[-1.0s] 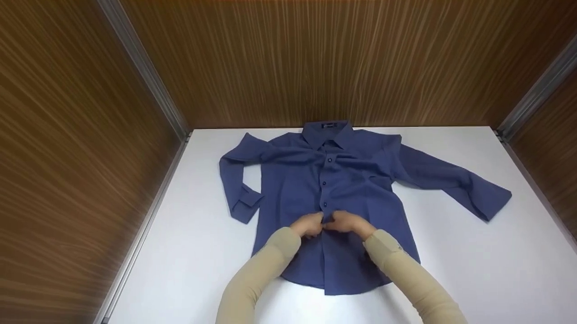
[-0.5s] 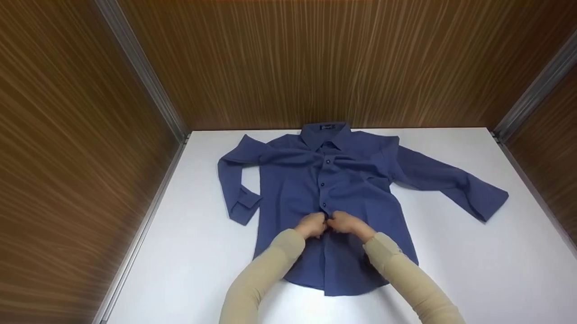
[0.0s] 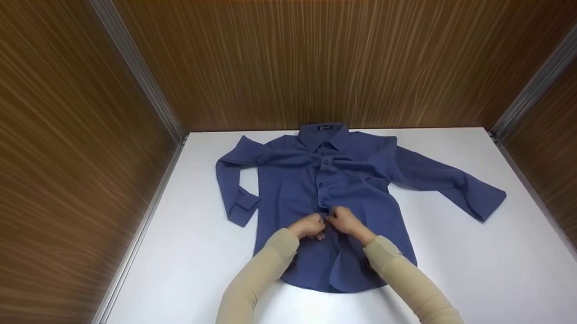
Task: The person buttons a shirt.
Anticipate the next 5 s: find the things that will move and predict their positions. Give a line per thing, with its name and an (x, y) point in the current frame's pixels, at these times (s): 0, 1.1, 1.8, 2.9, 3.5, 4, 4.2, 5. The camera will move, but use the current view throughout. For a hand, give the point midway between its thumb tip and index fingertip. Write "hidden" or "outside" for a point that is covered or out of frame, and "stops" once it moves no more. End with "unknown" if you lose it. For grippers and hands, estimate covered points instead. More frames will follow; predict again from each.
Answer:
left hand: (327, 227) (327, 225) (327, 226) (328, 225) (327, 235) (332, 272) (331, 281) (270, 229)
right hand: (334, 218) (332, 220) (331, 218) (333, 224) (335, 233) (336, 264) (338, 271) (398, 236)

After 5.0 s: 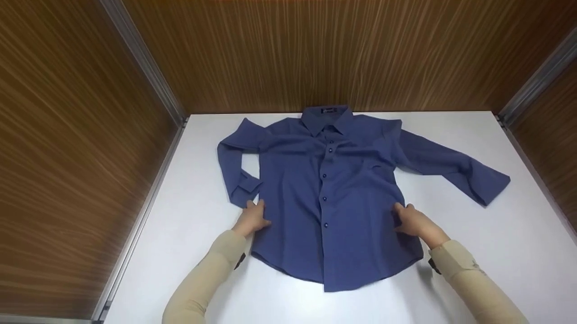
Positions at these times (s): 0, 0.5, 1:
left hand: (273, 212) (265, 226) (269, 209)
right hand: (400, 220) (403, 237) (398, 211)

